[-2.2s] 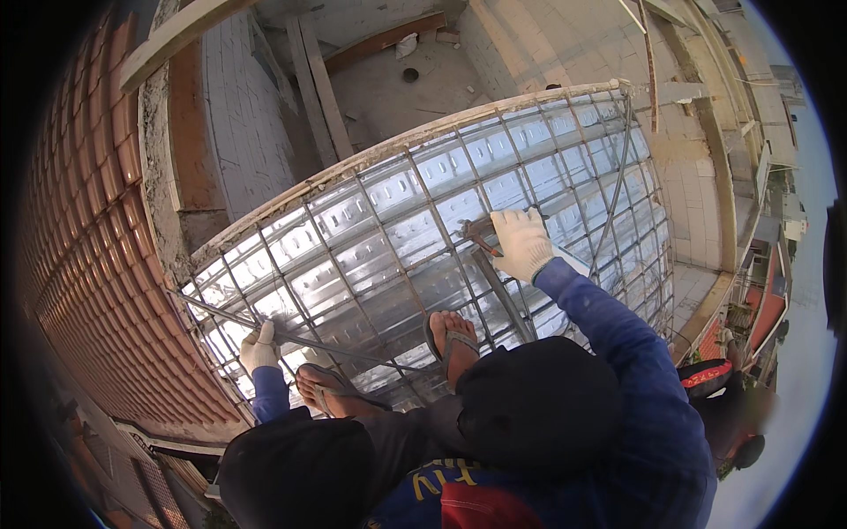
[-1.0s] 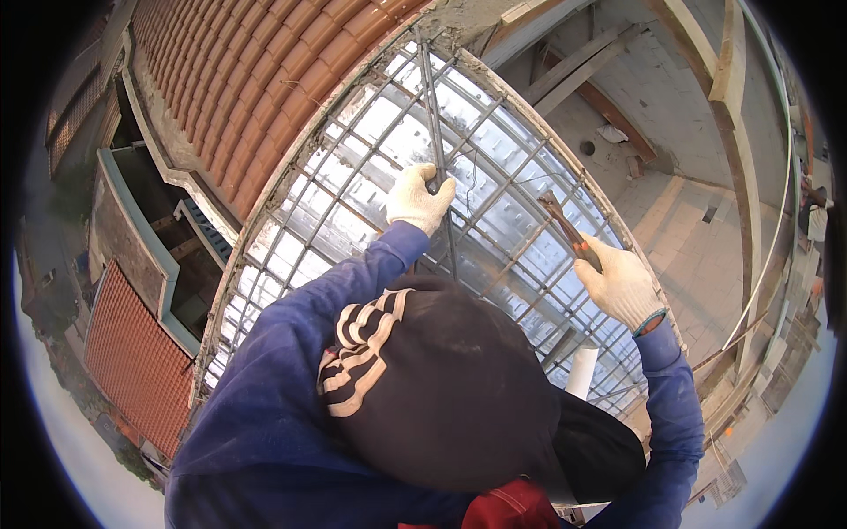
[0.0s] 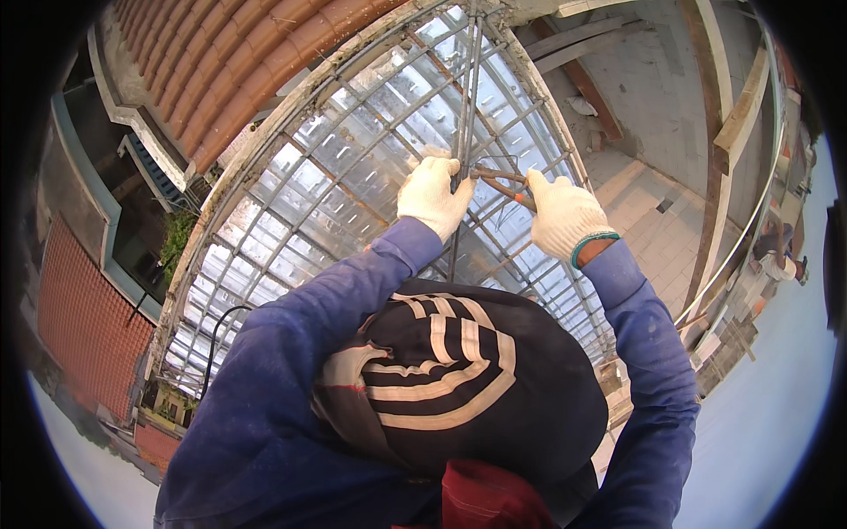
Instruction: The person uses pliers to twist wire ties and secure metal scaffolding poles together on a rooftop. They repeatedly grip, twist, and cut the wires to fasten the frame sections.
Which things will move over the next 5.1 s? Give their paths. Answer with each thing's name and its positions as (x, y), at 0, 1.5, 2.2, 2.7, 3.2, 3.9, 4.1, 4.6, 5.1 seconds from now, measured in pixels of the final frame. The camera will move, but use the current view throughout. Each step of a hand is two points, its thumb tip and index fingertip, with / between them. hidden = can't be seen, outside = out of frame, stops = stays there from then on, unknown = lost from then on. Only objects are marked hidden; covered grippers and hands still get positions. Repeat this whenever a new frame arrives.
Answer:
metal pincer pliers with orange-marked handles: (511, 185) (514, 176) (511, 207) (493, 219) (488, 240) (488, 233) (497, 230) (518, 191) (522, 185)
thin dark tie wire: (492, 153) (489, 150) (485, 157) (547, 194) hidden hidden hidden hidden hidden
left hand: (470, 180)/(455, 166) (473, 180)/(459, 163) (474, 184)/(460, 163) (465, 209)/(453, 185) (491, 184)/(479, 192) (493, 184)/(479, 192) (495, 181)/(483, 192) (494, 161)/(501, 184) (493, 193)/(495, 197)
right hand: (544, 213)/(538, 179) (529, 209)/(549, 195) (501, 232)/(510, 232) (485, 238)/(486, 238) (526, 241)/(522, 233) (547, 268)/(550, 252) (540, 264)/(551, 212) (550, 219)/(558, 204) (542, 209)/(563, 211)

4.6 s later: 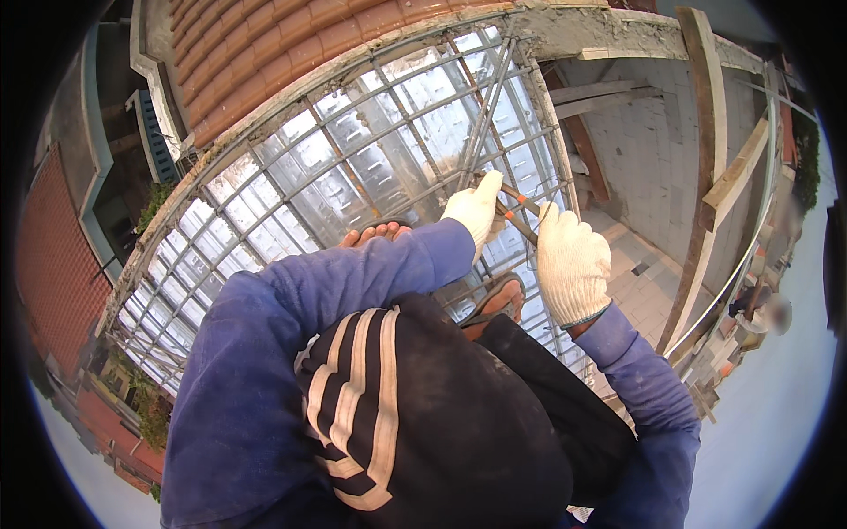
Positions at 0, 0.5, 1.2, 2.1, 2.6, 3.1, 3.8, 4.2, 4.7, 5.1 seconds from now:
metal pincer pliers with orange-marked handles: (516, 209) (517, 202) (522, 208) (527, 211) (528, 213) (525, 229) (525, 224) (515, 235) (514, 249) (503, 270)
thin dark tie wire: hidden hidden hidden (495, 201) (523, 229) (620, 282) (562, 275) (529, 272) (497, 264) (517, 276)
left hand: (498, 177)/(498, 203) (491, 207)/(490, 215) (518, 179)/(523, 200) (518, 175)/(525, 194) (518, 173)/(518, 194) (513, 184)/(513, 203) (521, 187)/(515, 207) (522, 221)/(507, 240) (516, 227)/(499, 249) (495, 234)/(477, 258)
right hand: (544, 238)/(554, 225) (538, 227)/(556, 235) (539, 249)/(561, 241) (561, 231)/(570, 220) (542, 246)/(559, 230) (531, 252)/(544, 260) (537, 265)/(551, 245) (518, 270)/(522, 270) (512, 279)/(505, 278) (513, 301)/(504, 287)

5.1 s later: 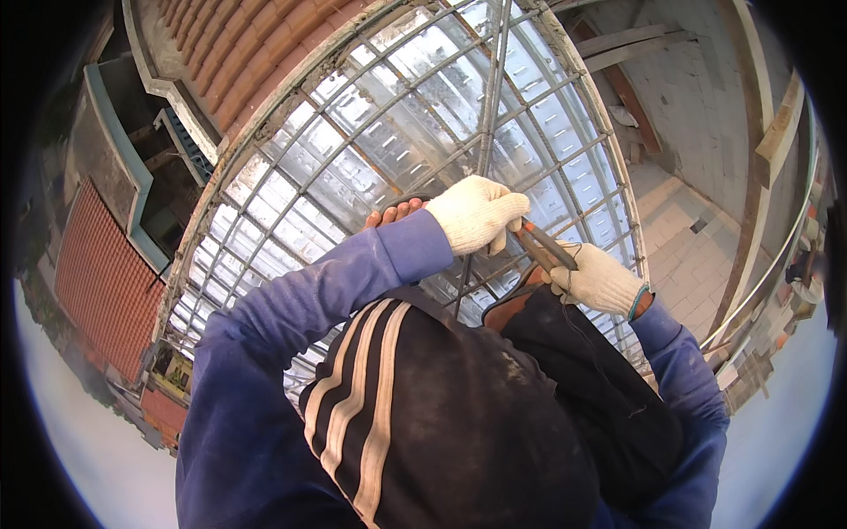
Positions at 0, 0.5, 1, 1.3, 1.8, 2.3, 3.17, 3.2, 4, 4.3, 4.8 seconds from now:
metal pincer pliers with orange-marked handles: (537, 242) (603, 229) (593, 283) stops
thin dark tie wire: (556, 246) (563, 197) (462, 176) (559, 195) (555, 191) (551, 188) (598, 189) (597, 186) (609, 177) (606, 168) (610, 165)
left hand: (526, 201)/(511, 228) (545, 175)/(527, 192) (464, 183)/(466, 191) (549, 213)/(539, 217) (556, 128)/(568, 180) (570, 160)/(529, 180) (593, 191)/(560, 199) (594, 188)/(561, 195) (613, 152)/(613, 152) (619, 122)/(614, 119) (601, 151)/(576, 158)
right hand: (556, 273)/(546, 257) (617, 267)/(613, 232) (583, 309)/(603, 291) (610, 249)/(596, 236) (599, 188)/(591, 179) (570, 205)/(584, 203) (610, 211)/(610, 206) (613, 211)/(610, 207) (617, 218)/(616, 212) (610, 218)/(603, 204) (618, 197)/(616, 193)

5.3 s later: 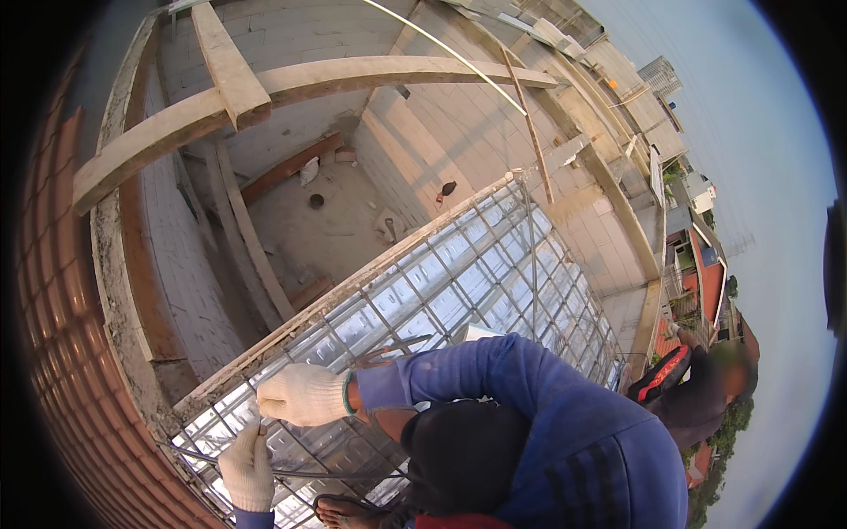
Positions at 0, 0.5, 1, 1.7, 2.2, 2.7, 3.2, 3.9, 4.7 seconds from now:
thin dark tie wire: (261, 418) (258, 430) (273, 442) (217, 441) (210, 447) (208, 450) (224, 463) (207, 450) (208, 458)
left hand: (258, 441)/(259, 432) (257, 444)/(270, 445) (262, 465)/(255, 464) (212, 453)/(210, 448) (201, 450)/(210, 446) (198, 451)/(204, 447) (201, 452)/(204, 451) (195, 454)/(200, 453) (209, 448)/(198, 440)
right hand: (269, 415)/(273, 412) (284, 410)/(277, 407) (298, 408)/(295, 399) (222, 421)/(227, 417) (218, 429)/(221, 429) (214, 434)/(221, 433) (208, 433)/(217, 438) (211, 435)/(210, 423) (203, 440)/(208, 447)

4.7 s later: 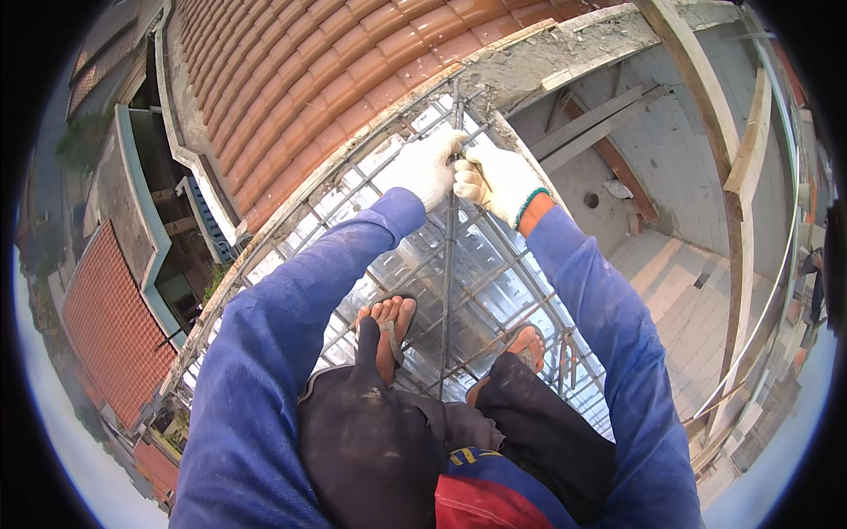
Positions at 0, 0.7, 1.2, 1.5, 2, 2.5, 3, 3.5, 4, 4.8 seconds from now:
metal pincer pliers with orange-marked handles: (566, 358) (566, 358) (566, 358) (566, 358) (566, 358) (564, 354) (583, 313) (512, 168) (490, 149) (488, 165)
thin dark tie wire: (454, 159) (437, 155) (430, 147) (444, 159) (457, 153) stops
left hand: (457, 158)/(461, 141) (463, 144)/(460, 143) (444, 140)/(445, 131) (462, 176)/(447, 141) (468, 176)/(451, 140) (461, 176)/(443, 140) (466, 176)/(447, 142) (468, 175)/(452, 145) stops
right hand: (469, 152)/(461, 158) (466, 146)/(467, 142) (454, 149)/(465, 151) (458, 144)/(471, 153) (523, 211)/(529, 214) (557, 364)/(578, 344) (576, 314)/(572, 309) (543, 185)/(535, 178) (533, 167)/(535, 163) (512, 191)/(522, 171)

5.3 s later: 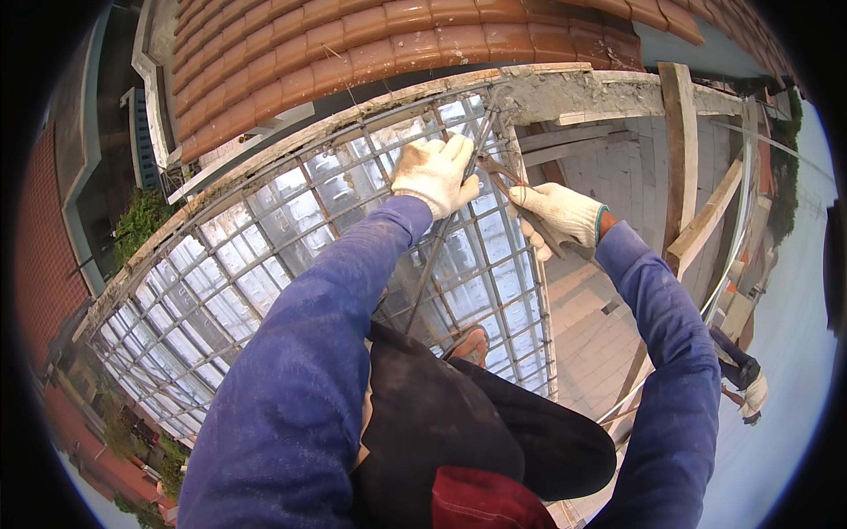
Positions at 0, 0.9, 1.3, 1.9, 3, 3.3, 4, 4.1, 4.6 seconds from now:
metal pincer pliers with orange-marked handles: (520, 194) (525, 180) (530, 190) (528, 185) (532, 199) (547, 180) (544, 204) (550, 211) (503, 239)
thin dark tie wire: (479, 159) (575, 188) (614, 204) (474, 160) (428, 184) (415, 191) hidden hidden hidden
left hand: (473, 180)/(466, 148) (468, 181)/(462, 152) (469, 181)/(462, 153) (468, 181)/(462, 150) (467, 182)/(462, 149) (464, 179)/(459, 147) (460, 180)/(457, 141) (458, 179)/(457, 135) (477, 130)/(473, 127)
right hand: (509, 195)/(514, 219) (521, 206)/(536, 213) (537, 217)/(544, 191) (530, 221)/(542, 209) (522, 228)/(526, 234) (544, 205)/(551, 187) (514, 231)/(516, 226) (516, 222)/(511, 229) (469, 246)/(459, 217)

